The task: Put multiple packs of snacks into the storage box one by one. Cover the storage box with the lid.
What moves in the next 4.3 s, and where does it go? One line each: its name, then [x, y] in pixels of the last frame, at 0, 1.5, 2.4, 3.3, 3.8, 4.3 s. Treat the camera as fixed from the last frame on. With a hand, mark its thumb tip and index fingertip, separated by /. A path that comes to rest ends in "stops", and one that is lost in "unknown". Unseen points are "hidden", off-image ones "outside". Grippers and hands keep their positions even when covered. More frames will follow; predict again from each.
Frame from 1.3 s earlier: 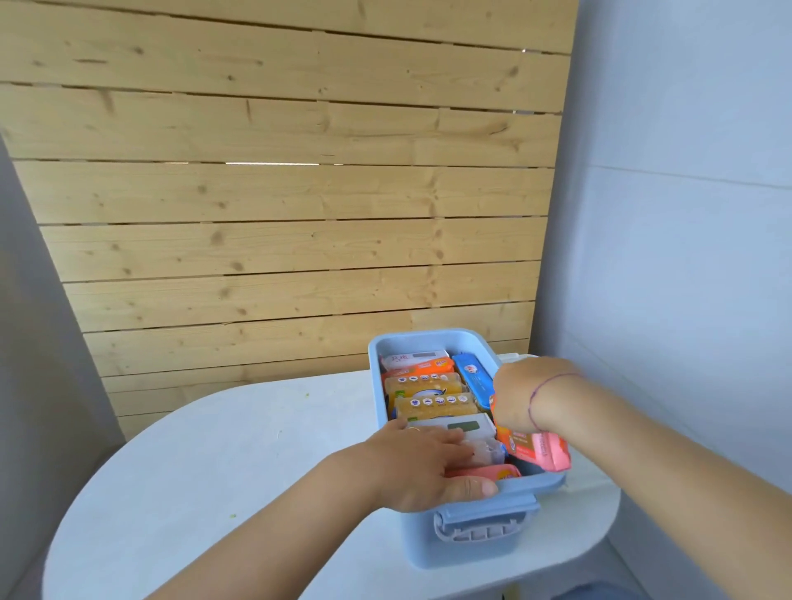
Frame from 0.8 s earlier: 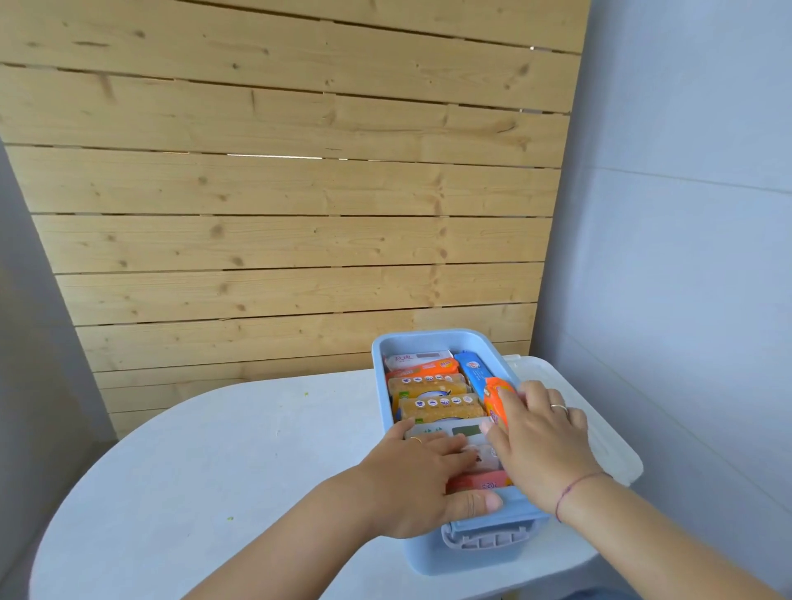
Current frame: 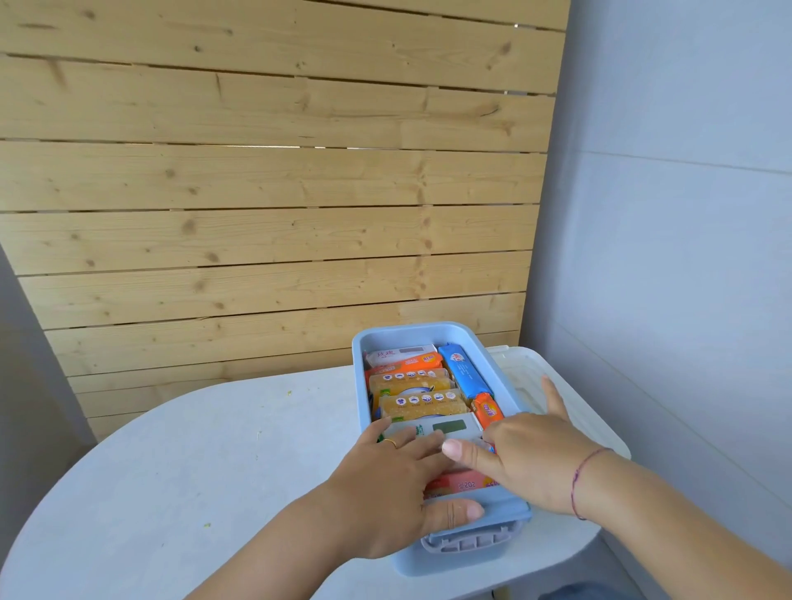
blue plastic storage box: [441, 445] [349, 413] [365, 413] [366, 431] stops
white box lid with handle: [557, 409] [532, 411] [487, 287] [353, 366] stops
long orange snack pack: [493, 421] [315, 412] [315, 412] hidden hidden hidden
left hand: [481, 514]/[469, 442] [267, 414]/[275, 358] [267, 371]/[261, 347] [263, 370]/[266, 394] [261, 371]/[259, 375] [241, 372]/[247, 371]
right hand: [448, 444]/[500, 480] [533, 400]/[556, 375] [522, 297]/[509, 283] [436, 330]/[441, 345] [438, 333]/[439, 347] [451, 331]/[454, 341]

